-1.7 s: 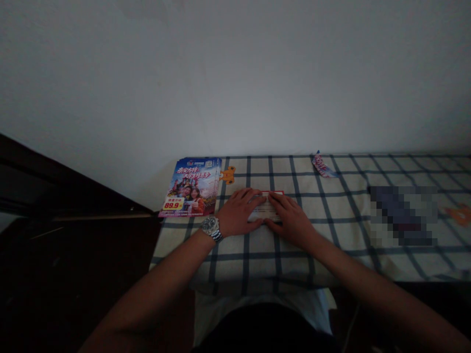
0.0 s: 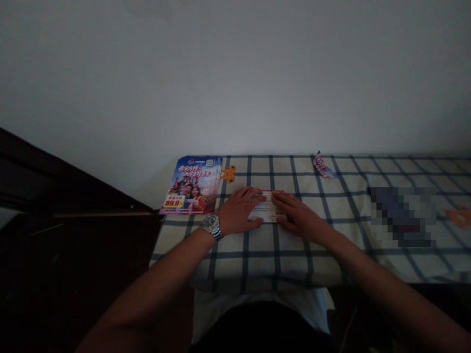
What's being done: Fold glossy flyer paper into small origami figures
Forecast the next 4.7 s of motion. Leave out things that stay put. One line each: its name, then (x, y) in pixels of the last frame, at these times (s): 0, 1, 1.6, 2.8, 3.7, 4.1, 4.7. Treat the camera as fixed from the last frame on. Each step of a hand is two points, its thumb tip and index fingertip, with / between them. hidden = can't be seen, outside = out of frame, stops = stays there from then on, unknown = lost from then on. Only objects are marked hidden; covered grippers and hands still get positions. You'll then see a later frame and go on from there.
red and white folded flyer: (266, 207) (267, 206) (267, 207) (265, 197) (261, 197) stops
left hand: (261, 220)/(266, 200) (261, 221)/(266, 199) (262, 221)/(267, 200) (259, 201)/(261, 192) (262, 206)/(267, 197) (264, 210)/(269, 200) (264, 212)/(269, 200)
right hand: (280, 218)/(271, 198) (286, 220)/(274, 201) (288, 220)/(272, 209) (278, 205)/(273, 193) (276, 195)/(273, 194) (275, 195)/(274, 195) (275, 201)/(274, 200)

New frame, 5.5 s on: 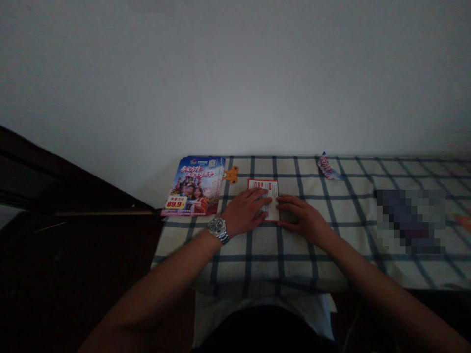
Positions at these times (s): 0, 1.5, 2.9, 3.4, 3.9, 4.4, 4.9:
right hand: (280, 222)/(276, 210) (282, 209)/(279, 205) (278, 179)/(276, 180) (278, 186)/(277, 186) (279, 198)/(278, 196) (280, 218)/(276, 203) (281, 214)/(276, 201)

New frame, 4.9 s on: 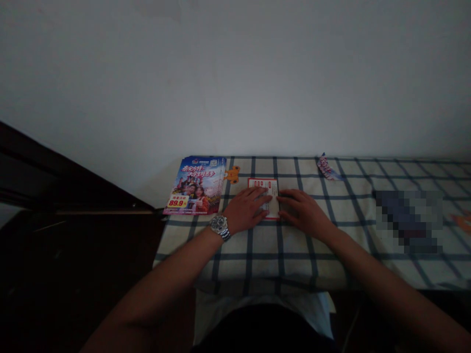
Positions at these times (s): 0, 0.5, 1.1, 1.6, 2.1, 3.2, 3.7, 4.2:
left hand: (267, 212)/(272, 198) (265, 206)/(269, 191) (262, 214)/(264, 202) (262, 212)/(263, 202) (264, 212)/(263, 203) (258, 202)/(259, 198) (259, 198)/(262, 188) (258, 198)/(261, 188)
right hand: (281, 214)/(276, 200) (275, 206)/(271, 197) (275, 206)/(271, 198) (275, 207)/(271, 198) (278, 204)/(274, 203) (281, 201)/(280, 202) (278, 197)/(277, 195) (277, 198)/(274, 187)

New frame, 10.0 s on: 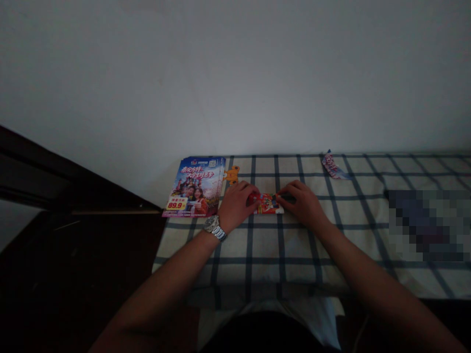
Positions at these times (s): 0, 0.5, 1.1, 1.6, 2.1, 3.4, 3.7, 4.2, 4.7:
left hand: (259, 202)/(259, 196) (260, 201)/(263, 195) (263, 207)/(273, 205) (267, 214)/(277, 205) (268, 213)/(277, 206) (272, 211)/(275, 205) stops
right hand: (279, 198)/(279, 196) (279, 199)/(278, 200) (280, 200)/(277, 199) (281, 200)/(278, 199) (280, 206)/(278, 198) (278, 210)/(278, 198) (278, 210)/(278, 198) (279, 200)/(279, 198) (279, 201)/(277, 194)

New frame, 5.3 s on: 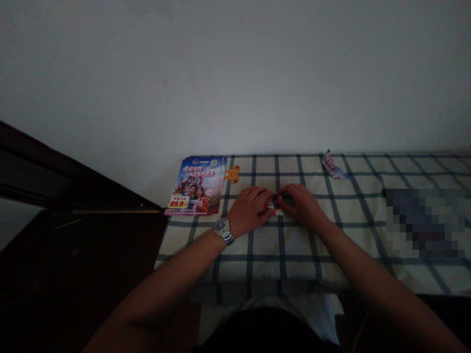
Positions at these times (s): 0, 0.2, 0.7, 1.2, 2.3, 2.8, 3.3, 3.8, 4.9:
red and white folded flyer: (269, 203) (269, 204) (268, 203) (269, 204) (272, 208) (273, 206) (276, 218) (274, 212) (273, 213)
left hand: (272, 211)/(274, 197) (266, 200)/(270, 193) (263, 198)/(264, 194) (266, 198)/(266, 194) (270, 201)/(268, 200) (268, 200)/(264, 198) (273, 203)/(270, 203) (268, 199)/(263, 200) (268, 197)/(264, 201)

